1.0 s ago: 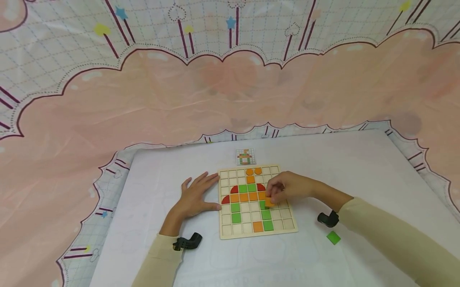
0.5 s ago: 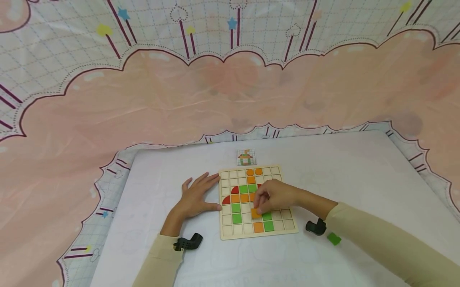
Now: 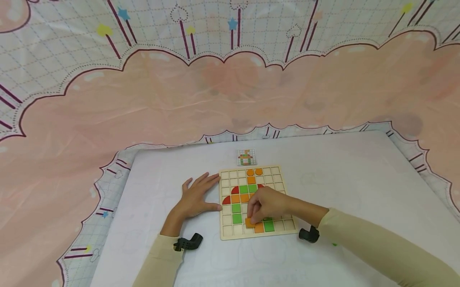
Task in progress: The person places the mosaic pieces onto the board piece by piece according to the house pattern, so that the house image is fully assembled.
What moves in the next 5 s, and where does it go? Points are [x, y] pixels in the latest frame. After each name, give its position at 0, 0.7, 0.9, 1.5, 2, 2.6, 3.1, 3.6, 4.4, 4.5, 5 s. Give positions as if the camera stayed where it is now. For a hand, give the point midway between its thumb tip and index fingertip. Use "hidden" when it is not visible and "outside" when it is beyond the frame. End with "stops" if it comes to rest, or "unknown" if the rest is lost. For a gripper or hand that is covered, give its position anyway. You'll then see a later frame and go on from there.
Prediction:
green square tile: [335, 244] [335, 244] [335, 244] [335, 244] [335, 244] [335, 244] [335, 244] [326, 229] [308, 205] [308, 204] [296, 202]
right hand: [245, 221] [245, 227] [245, 228] [246, 228] [259, 223] [300, 223] [322, 230] [319, 225] [305, 205] [304, 205] [293, 200]

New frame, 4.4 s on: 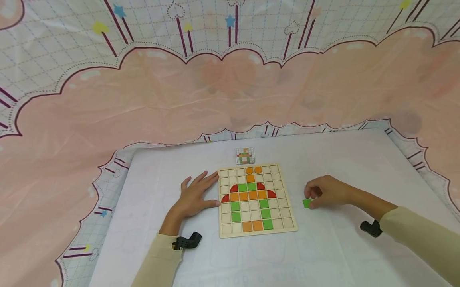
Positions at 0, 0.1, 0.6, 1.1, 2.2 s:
green square tile: [307, 203] [306, 203] [295, 200] [263, 204] [237, 228]
right hand: [304, 203] [302, 203] [292, 198] [258, 201] [232, 225]

